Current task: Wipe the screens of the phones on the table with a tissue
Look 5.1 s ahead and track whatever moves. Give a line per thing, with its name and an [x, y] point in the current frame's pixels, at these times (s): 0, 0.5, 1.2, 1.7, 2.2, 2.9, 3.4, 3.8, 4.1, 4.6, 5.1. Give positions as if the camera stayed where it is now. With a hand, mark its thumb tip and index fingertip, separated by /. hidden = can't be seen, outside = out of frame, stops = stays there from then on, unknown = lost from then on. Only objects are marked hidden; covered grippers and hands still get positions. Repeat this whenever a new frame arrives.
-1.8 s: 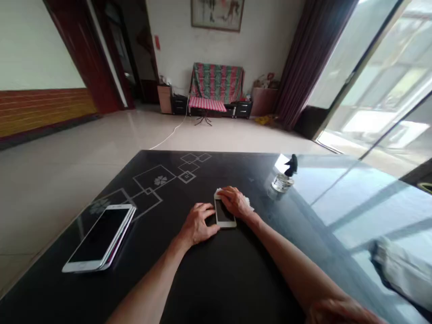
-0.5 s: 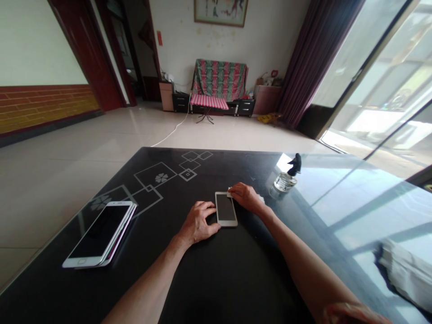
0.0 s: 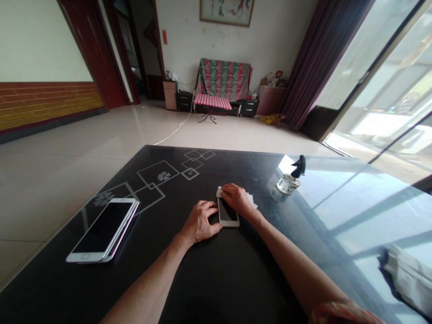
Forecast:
white tissue: [246, 197] [244, 195] [242, 197] [247, 197] [246, 198] [246, 200] [244, 203] [230, 202] [224, 204] [228, 203] [235, 200]
right hand: [222, 193]/[219, 192] [235, 193]/[232, 194] [218, 196]/[213, 196] [234, 194]/[229, 195] [225, 198]/[220, 198] [223, 199]/[219, 200] [220, 201]/[216, 202] [232, 201]/[227, 202] [227, 203]/[222, 203] [231, 203]/[226, 203] [220, 204]/[217, 206]

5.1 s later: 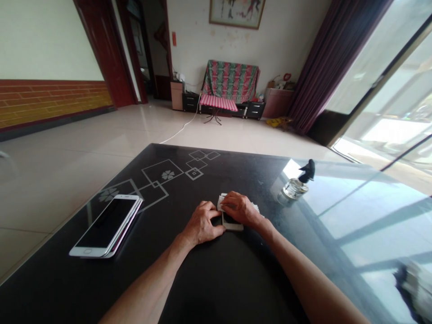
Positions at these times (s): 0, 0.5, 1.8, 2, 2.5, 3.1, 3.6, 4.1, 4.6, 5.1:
white smartphone: [232, 218] [231, 212] stops
white tissue: [240, 202] [230, 206] [257, 216] [258, 221] [264, 222] [265, 225] [264, 230] stops
left hand: [223, 227]/[225, 217] [224, 227]/[225, 216] [223, 227]/[223, 216] [222, 227]/[223, 216] [221, 227]/[223, 216] [213, 218]/[223, 214] stops
right hand: [224, 206]/[221, 207] [232, 206]/[228, 208] [238, 214]/[233, 214] [232, 219]/[226, 219] [241, 219]/[235, 220] [240, 223]/[233, 224] [235, 226]/[229, 227] [237, 227]/[230, 227] stops

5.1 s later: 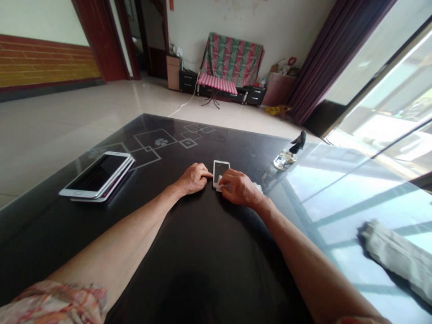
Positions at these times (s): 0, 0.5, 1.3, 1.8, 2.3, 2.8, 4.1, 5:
white tissue: [253, 187] [258, 185] [249, 187] [253, 194] [251, 192] [250, 182] [244, 179] [251, 178]
left hand: [204, 178]/[214, 178] [204, 178]/[214, 179] [205, 176]/[213, 176] [205, 176]/[214, 178] [219, 189]/[217, 176] [229, 191]/[219, 175] [211, 186]/[213, 169] [210, 187]/[213, 170]
right hand: [227, 188]/[221, 187] [230, 190]/[224, 187] [239, 183]/[235, 183] [238, 185]/[232, 185] [241, 176]/[237, 176] [242, 181]/[238, 175] [218, 183]/[213, 185] [230, 182]/[224, 182]

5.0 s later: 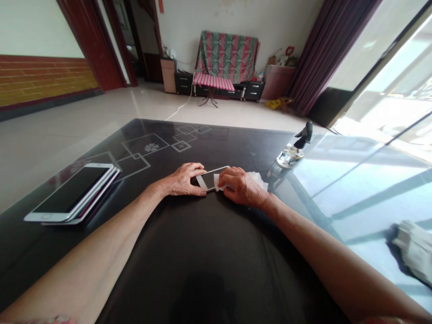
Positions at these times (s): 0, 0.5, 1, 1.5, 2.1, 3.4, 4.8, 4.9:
white tissue: [251, 181] [244, 183] [261, 174] [241, 173] [253, 178] [243, 185] [251, 177] [247, 178]
left hand: [205, 194]/[208, 174] [205, 194]/[208, 174] [204, 194]/[208, 174] [196, 188]/[208, 169] [192, 183]/[190, 174] [201, 185]/[199, 162] stops
right hand: [227, 187]/[220, 188] [216, 191]/[210, 193] [244, 180]/[235, 179] [242, 176]/[233, 174] [236, 185]/[228, 185] [215, 200]/[206, 203] [221, 192]/[217, 195] [217, 193]/[214, 197]

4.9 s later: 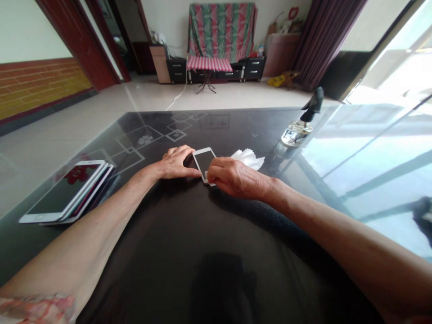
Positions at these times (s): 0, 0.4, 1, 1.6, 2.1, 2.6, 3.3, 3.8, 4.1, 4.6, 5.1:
white tissue: [246, 160] [249, 157] [250, 162] [242, 167] [252, 172] [250, 176] [240, 180] [243, 184] [248, 182] [245, 183] [251, 181]
left hand: [201, 174]/[196, 152] [201, 173]/[196, 152] [201, 174]/[197, 152] [201, 172]/[198, 150] [202, 173]/[198, 150] [203, 183]/[200, 165] stops
right hand: [215, 179]/[211, 184] [217, 179]/[217, 185] [225, 175]/[222, 178] [222, 175]/[223, 177] [221, 173]/[223, 172] [219, 176]/[222, 176] [207, 181]/[204, 184] [204, 184]/[202, 183] [212, 182]/[209, 183] [208, 182]/[206, 184] [215, 181]/[211, 184]

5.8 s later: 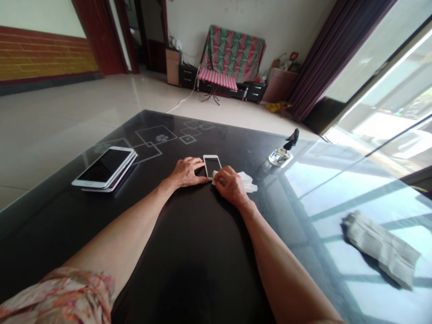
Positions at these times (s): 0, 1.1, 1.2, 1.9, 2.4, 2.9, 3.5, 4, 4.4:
white smartphone: [213, 167] [212, 166] [213, 166] [213, 167] [213, 167] [211, 166] [204, 169] [198, 172] [198, 172]
white tissue: [244, 182] [243, 181] [244, 181] [244, 180] [253, 182] stops
left hand: [208, 179]/[207, 165] [207, 178]/[207, 165] [207, 179]/[207, 165] [208, 179]/[207, 165] [208, 179]/[206, 166] [200, 169]/[201, 158] [187, 172]/[200, 159] [183, 172]/[200, 161] [183, 173]/[199, 161]
right hand: [219, 179]/[216, 181] [215, 180]/[211, 181] [219, 180]/[214, 181] [218, 181]/[214, 182] [228, 176]/[224, 176] [229, 172]/[227, 172] [237, 167]/[235, 167] [234, 168]/[231, 167] [233, 168]/[230, 167]

